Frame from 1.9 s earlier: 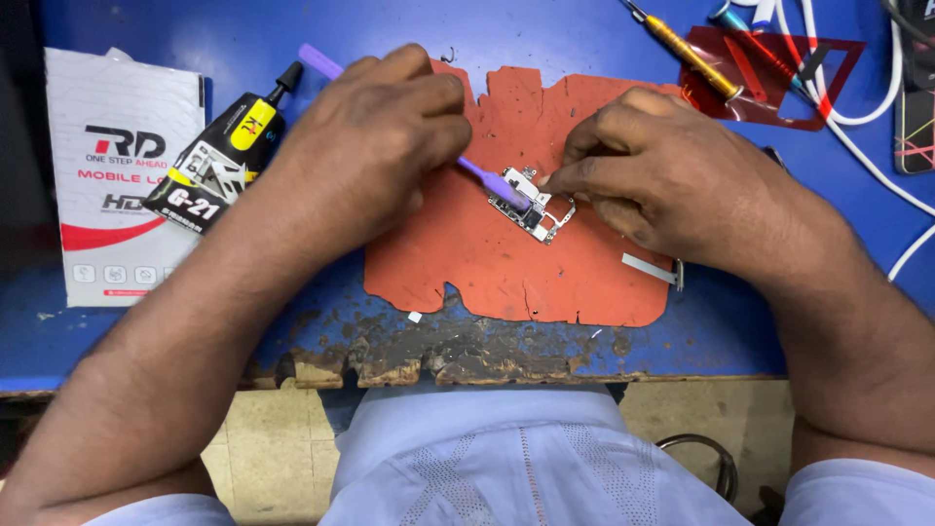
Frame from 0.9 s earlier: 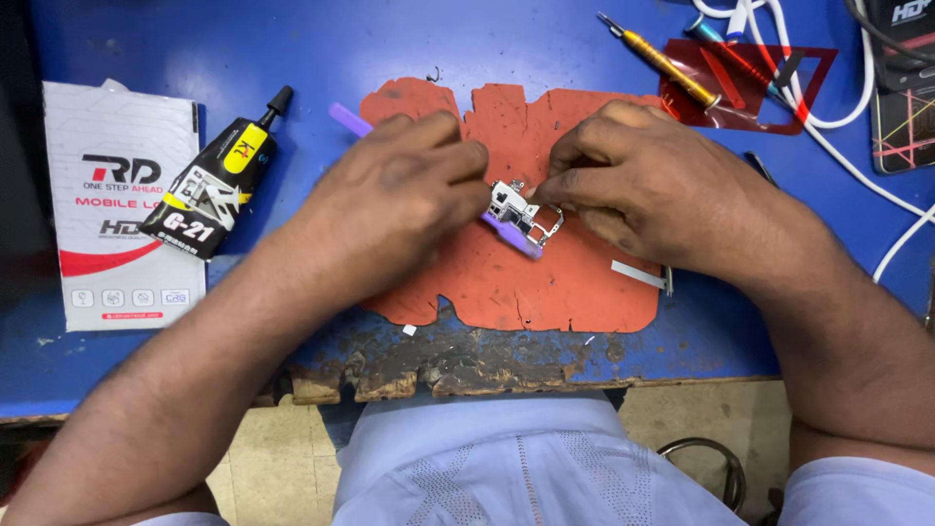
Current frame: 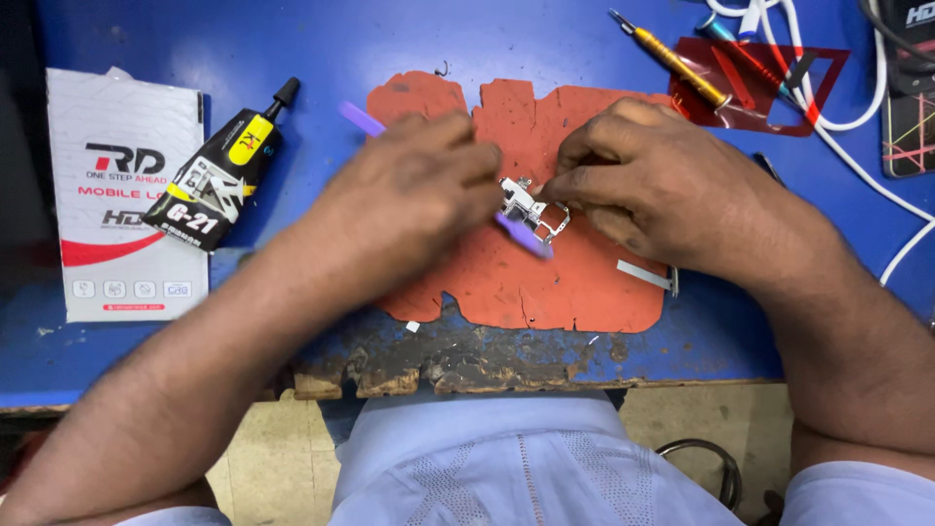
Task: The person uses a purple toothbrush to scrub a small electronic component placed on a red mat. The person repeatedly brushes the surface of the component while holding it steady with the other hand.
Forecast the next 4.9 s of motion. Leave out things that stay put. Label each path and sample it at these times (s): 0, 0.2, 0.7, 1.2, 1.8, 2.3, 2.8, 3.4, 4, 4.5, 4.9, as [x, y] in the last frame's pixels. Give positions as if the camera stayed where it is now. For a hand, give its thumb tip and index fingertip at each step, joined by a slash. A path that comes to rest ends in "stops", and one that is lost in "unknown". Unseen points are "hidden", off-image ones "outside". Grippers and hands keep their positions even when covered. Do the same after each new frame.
purple toothbrush: [501, 219] [471, 191] [503, 207] [496, 198] [487, 185] [499, 200] [494, 203] [487, 194] [489, 201] [489, 187] [505, 202]
left hand: [453, 211]/[458, 202] [425, 202]/[444, 186] [471, 197]/[471, 194] [464, 191]/[469, 185] [468, 183]/[479, 169] [463, 196]/[474, 186] [451, 201]/[474, 185] [453, 192]/[477, 177] [443, 208]/[468, 185] [442, 199]/[472, 179] [451, 204]/[480, 184]
right hand: [584, 218]/[554, 201] [582, 215]/[546, 198] [585, 218]/[549, 201] [580, 218]/[548, 201] [584, 219]/[548, 202] [585, 218]/[553, 204] [582, 220]/[549, 202] [582, 217]/[548, 200] [628, 289]/[657, 285] outside/[919, 504] outside/[897, 498]

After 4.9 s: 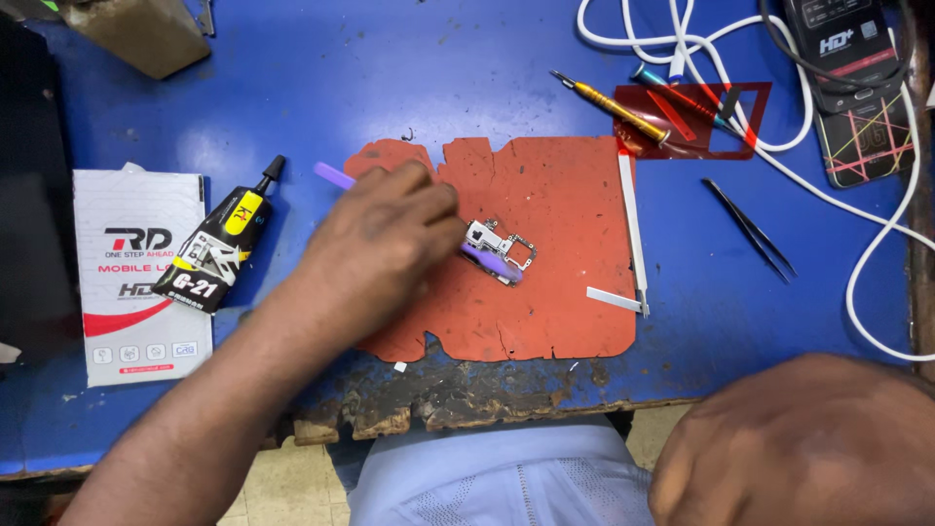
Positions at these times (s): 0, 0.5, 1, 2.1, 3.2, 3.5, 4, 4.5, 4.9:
purple toothbrush: [469, 248] [451, 230] [467, 242] [464, 239] [434, 224] [439, 226] [470, 239] [435, 211] [448, 220]
left hand: [422, 254]/[444, 235] [410, 246]/[435, 226] [415, 252]/[444, 228] [414, 240]/[442, 224] [398, 228]/[421, 216] [407, 237]/[431, 222] [419, 238]/[428, 231] [417, 220]/[429, 210] [420, 232]/[435, 224]
right hand: outside/[837, 497] outside/[837, 492] outside/[824, 508] outside/[846, 480] [546, 232]/[547, 213] [552, 231]/[560, 214] stops

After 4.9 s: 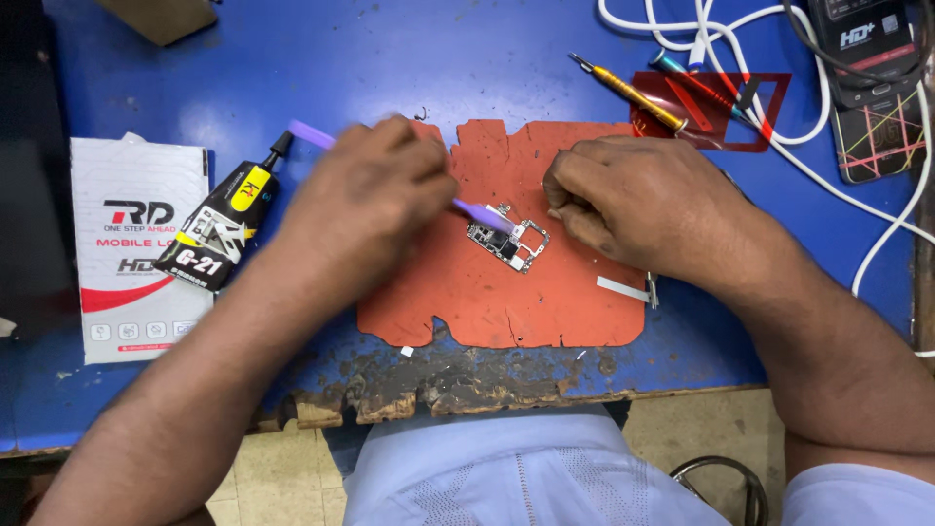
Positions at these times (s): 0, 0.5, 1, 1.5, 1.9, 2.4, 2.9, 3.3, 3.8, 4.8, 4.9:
purple toothbrush: [460, 205] [451, 202] [479, 226] [476, 222] [475, 228] [460, 219] [476, 234] [463, 227] [474, 227] [462, 208] [472, 214]

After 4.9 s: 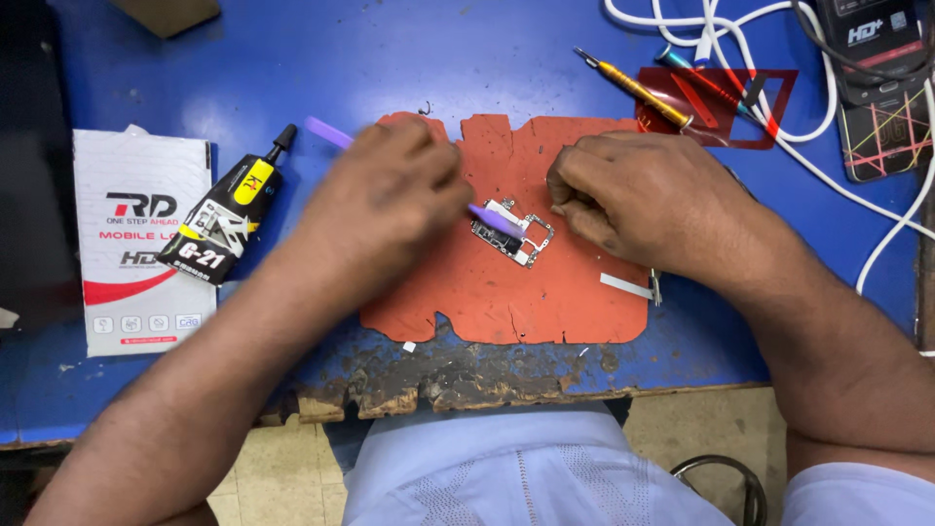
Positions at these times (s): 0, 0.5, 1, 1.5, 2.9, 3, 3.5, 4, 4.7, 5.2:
purple toothbrush: [473, 207] [463, 201] [483, 218] [454, 205] [567, 187] [554, 194] [554, 212] [538, 219] [541, 218] [564, 211]
small phone circuit board: [513, 232] [513, 232] [513, 232] [515, 231] [492, 225] stops
left hand: [445, 212]/[452, 197] [441, 200]/[450, 189] [444, 213]/[451, 204] [439, 206]/[441, 198] [468, 268]/[469, 194] [463, 267]/[468, 199] [432, 228]/[467, 199] [435, 216]/[462, 196] [438, 211]/[468, 196] [435, 208]/[463, 199]
right hand: [567, 213]/[573, 196] [566, 212]/[573, 195] [567, 210]/[574, 194] [555, 211]/[554, 180] [607, 199]/[606, 174] [592, 211]/[587, 187] [579, 237]/[568, 216] [575, 239]/[566, 223] [586, 236]/[578, 218] [588, 238]/[579, 220]

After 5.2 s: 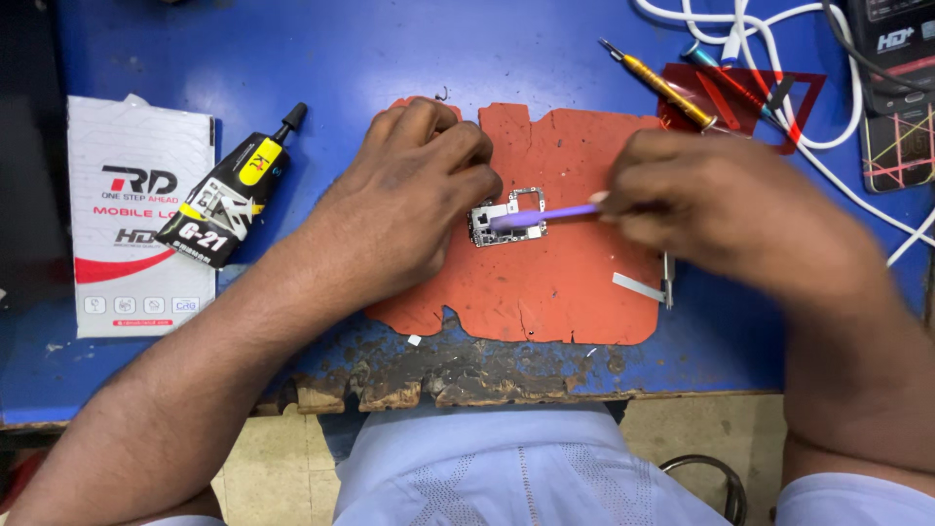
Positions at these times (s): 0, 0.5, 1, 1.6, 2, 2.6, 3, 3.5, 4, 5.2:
purple toothbrush: [584, 209] [558, 223] [573, 226] [557, 218] [571, 204] [572, 201] [572, 204] [561, 208] [561, 208] [575, 208]
right hand: [608, 239]/[599, 219] [602, 244]/[600, 230] [604, 251]/[603, 231] [599, 239]/[604, 225] [596, 223]/[593, 212] [600, 228]/[591, 208] [597, 229]/[593, 212] [599, 234]/[590, 221] [601, 238]/[586, 222] [591, 228]/[591, 217]

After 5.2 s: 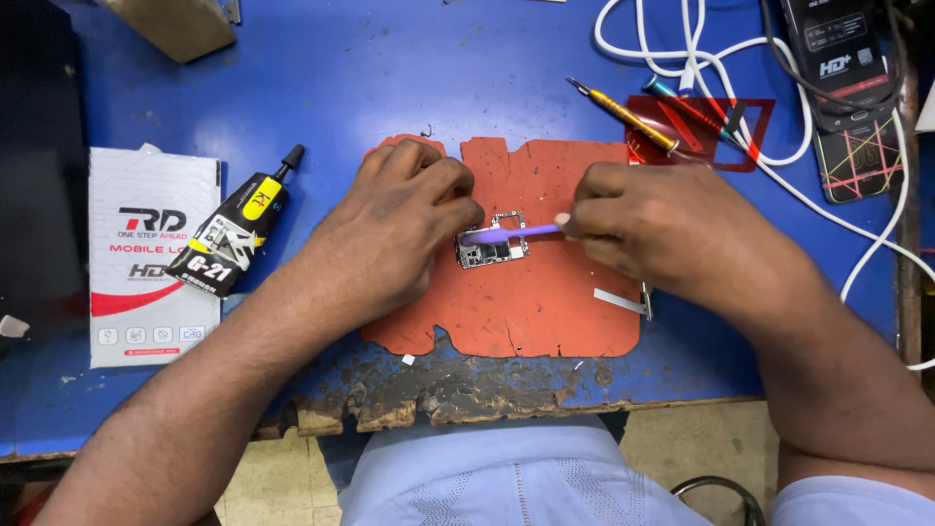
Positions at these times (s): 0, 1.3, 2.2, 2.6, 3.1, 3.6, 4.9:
purple toothbrush: [549, 229] [545, 230] [555, 219] [536, 225] [544, 233] [523, 238] [538, 238]
right hand: [565, 247]/[565, 236] [578, 252]/[571, 240] [585, 234]/[577, 225] [570, 248]/[553, 234] [574, 253]/[560, 241] stops

